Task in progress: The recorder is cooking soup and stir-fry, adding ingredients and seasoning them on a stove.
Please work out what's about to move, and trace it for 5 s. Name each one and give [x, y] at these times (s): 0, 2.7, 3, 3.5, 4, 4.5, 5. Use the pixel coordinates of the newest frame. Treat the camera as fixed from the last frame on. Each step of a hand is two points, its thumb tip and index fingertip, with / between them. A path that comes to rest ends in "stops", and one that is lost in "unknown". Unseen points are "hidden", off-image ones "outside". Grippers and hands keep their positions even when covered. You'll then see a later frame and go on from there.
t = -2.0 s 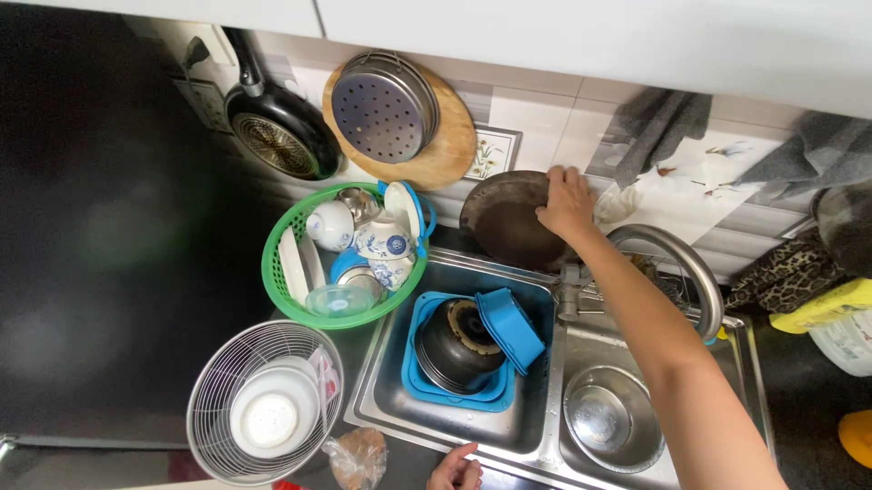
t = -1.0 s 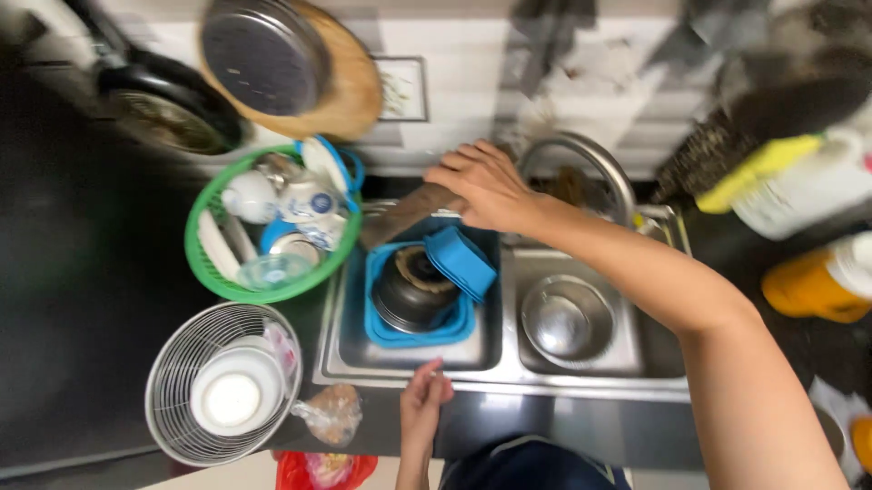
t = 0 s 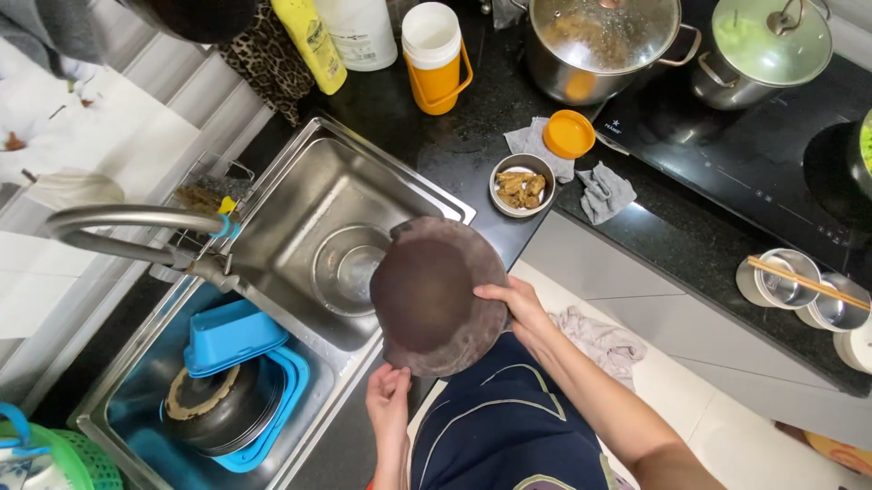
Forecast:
round dark wooden cutting board: [439, 295] [400, 269] [394, 260] stops
cleaver with wooden handle: hidden hidden [409, 41] [424, 200] [386, 243] [360, 245] [380, 239]
small glass pot lid: [771, 35] [771, 35] [771, 35] [771, 35] [771, 35] [732, 36] [740, 31]
left hand: [404, 373]/[393, 366] [382, 272]/[371, 265] [415, 185]/[426, 183] [480, 250]/[479, 244] [427, 273]/[426, 275] [381, 276]/[365, 271] [393, 267]/[360, 255]

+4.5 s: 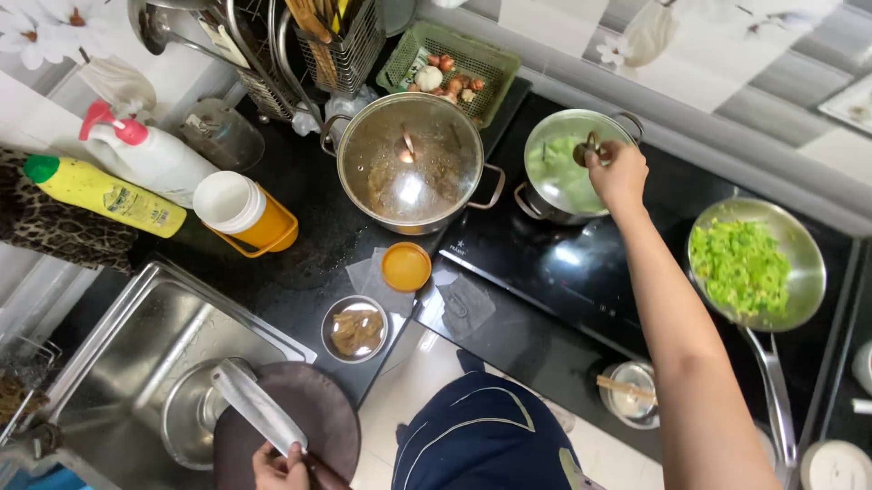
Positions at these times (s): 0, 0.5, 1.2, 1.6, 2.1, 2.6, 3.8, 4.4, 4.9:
cleaver with wooden handle: [267, 415] [282, 417] [259, 407] [250, 399] [252, 395] [255, 406] [255, 408] hidden hidden
small glass pot lid: [580, 161] [588, 153] [614, 129] [604, 158] [588, 162] [465, 196] [313, 259] [305, 254] [305, 254]
left hand: [298, 445]/[279, 443] [303, 448]/[261, 447] [294, 419]/[264, 415] [305, 405]/[279, 395] [311, 395]/[284, 388] [317, 404]/[293, 397] [309, 420]/[288, 411] [437, 329]/[436, 316] [507, 328]/[512, 314]
right hand: [592, 153]/[608, 144] [598, 140]/[602, 146] [640, 102]/[645, 102] [624, 137]/[632, 134] [604, 143]/[614, 139] [467, 175]/[466, 162] [304, 261]/[308, 262] [650, 358]/[655, 360] [652, 432]/[659, 405]

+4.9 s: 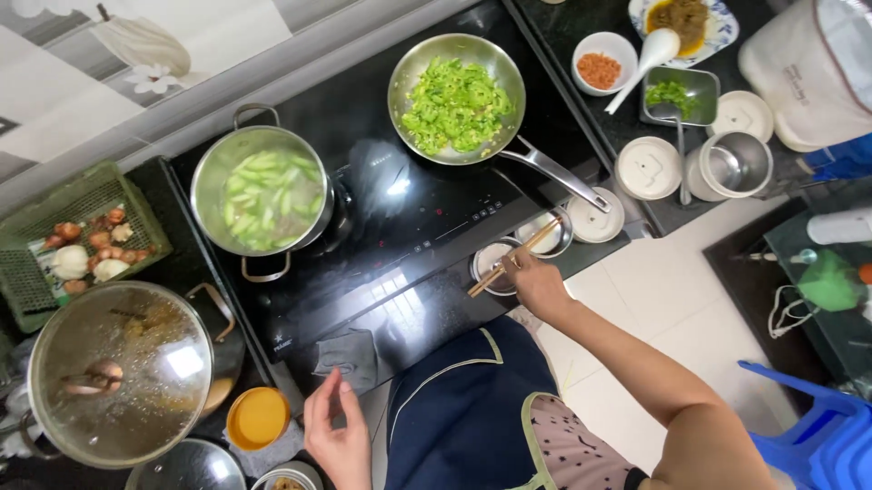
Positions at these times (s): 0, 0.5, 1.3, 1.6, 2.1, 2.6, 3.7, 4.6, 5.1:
pair of long wooden cooking chopsticks: hidden hidden hidden hidden hidden hidden outside [262, 205] [246, 210]
left hand: [344, 386]/[335, 372] [322, 393]/[314, 382] outside outside outside outside outside [247, 324]/[253, 314] [249, 284]/[258, 283]
right hand: [520, 281]/[505, 261] [512, 283]/[499, 265] [464, 243]/[455, 232] [464, 282]/[456, 264] [431, 311]/[427, 296] [385, 311]/[374, 296] [418, 310]/[412, 294] [249, 201]/[249, 200] [244, 209]/[241, 205]

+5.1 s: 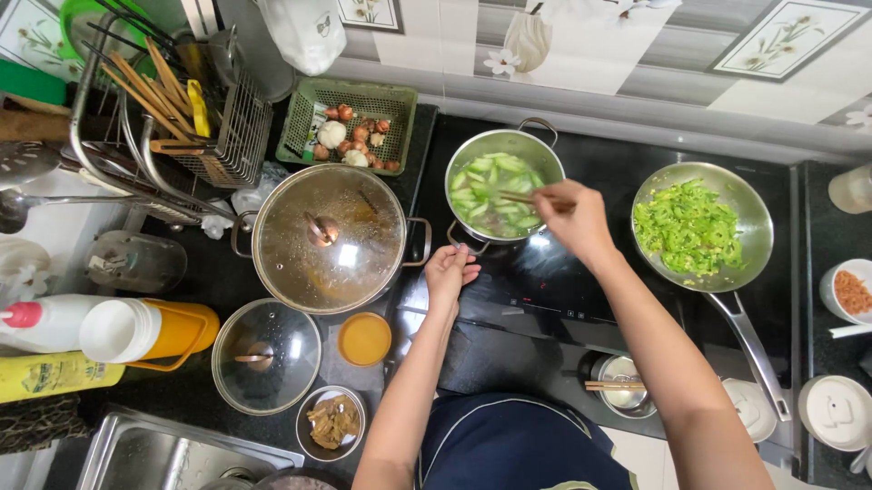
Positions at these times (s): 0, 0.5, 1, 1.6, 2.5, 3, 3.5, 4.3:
pair of long wooden cooking chopsticks: [534, 200] [531, 192] [530, 194] [543, 184] [581, 182] [587, 184] [548, 209] [533, 208]
left hand: [463, 246]/[466, 249] [464, 243]/[467, 246] [465, 244]/[467, 247] [466, 244]/[467, 247] [466, 244]/[468, 246] [466, 244]/[467, 246] [468, 244]/[468, 247] [503, 356]/[504, 347]
right hand: [536, 199]/[532, 194] [533, 187]/[527, 184] [529, 199]/[522, 189] [552, 174]/[546, 177] [589, 179]/[583, 179] [590, 183]/[586, 181] [562, 200]/[555, 197] [531, 209]/[528, 199]

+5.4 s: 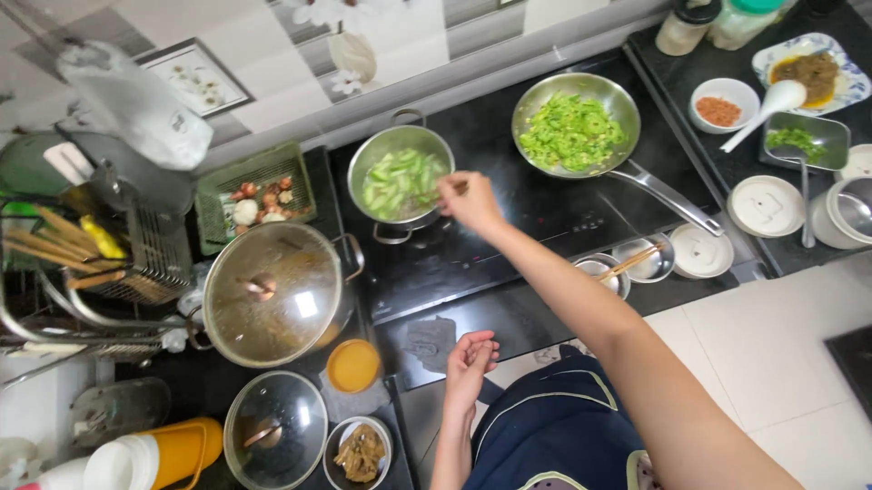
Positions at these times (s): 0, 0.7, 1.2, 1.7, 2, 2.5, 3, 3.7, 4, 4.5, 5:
pair of long wooden cooking chopsticks: [443, 192] [460, 180] [595, 177] outside [830, 244] [829, 241] [855, 185] [817, 197] [784, 158] [725, 113] [429, 135]
rectangular steel herb container: [804, 142] [804, 142] [804, 142] [804, 142] [786, 150] [789, 158] [770, 149] [584, 164] [471, 182] [374, 150] [374, 133]
steel serving spoon: [804, 193] [804, 193] [804, 193] [804, 193] [791, 176] [794, 187] [841, 176] [778, 166] [767, 165] [773, 158] [783, 146]
left hand: [489, 342]/[492, 334] [540, 340]/[544, 333] [637, 315]/[637, 314] [743, 176]/[740, 174] [758, 154]/[745, 156] [760, 162]/[752, 163] [742, 158]/[731, 160] [568, 202]/[559, 202] [462, 220]/[456, 228] [364, 180]/[355, 185] [357, 164]/[348, 168]
right hand: [440, 177]/[437, 181] [466, 184]/[462, 181] [641, 178]/[611, 177] outside [785, 188]/[789, 190] [797, 193]/[796, 199] [841, 175]/[833, 187] [777, 173]/[786, 169] [763, 168]/[782, 180] [762, 81]/[725, 90] [445, 133]/[432, 132]

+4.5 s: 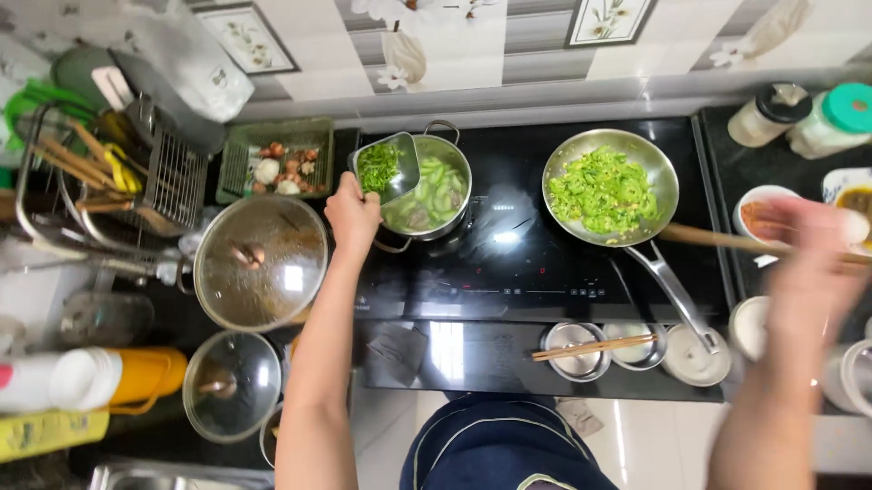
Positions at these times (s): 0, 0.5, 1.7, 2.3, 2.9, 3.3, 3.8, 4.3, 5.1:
pair of long wooden cooking chopsticks: [756, 245] [438, 172] [429, 176] [443, 171] [453, 174] [458, 175] [446, 188] [448, 182] [471, 187]
rectangular steel herb container: [386, 167] [390, 149] [381, 149] [377, 140] [385, 143] [385, 139] [376, 139] [393, 139] [358, 155]
left hand: [370, 192]/[358, 195] [368, 174]/[357, 176] [363, 179]/[352, 185] [363, 177]/[352, 178] [374, 180]/[369, 171] [370, 175]/[361, 178] [365, 177]/[357, 183] [375, 179]/[370, 173] [353, 199]/[346, 193]
right hand: [806, 227]/[765, 220] [453, 176]/[444, 169] [440, 174]/[430, 171] [455, 167]/[445, 164] [460, 169]/[452, 164] [468, 171]/[460, 166] [460, 180]/[451, 176] [461, 179]/[453, 173] [473, 177]/[468, 176]

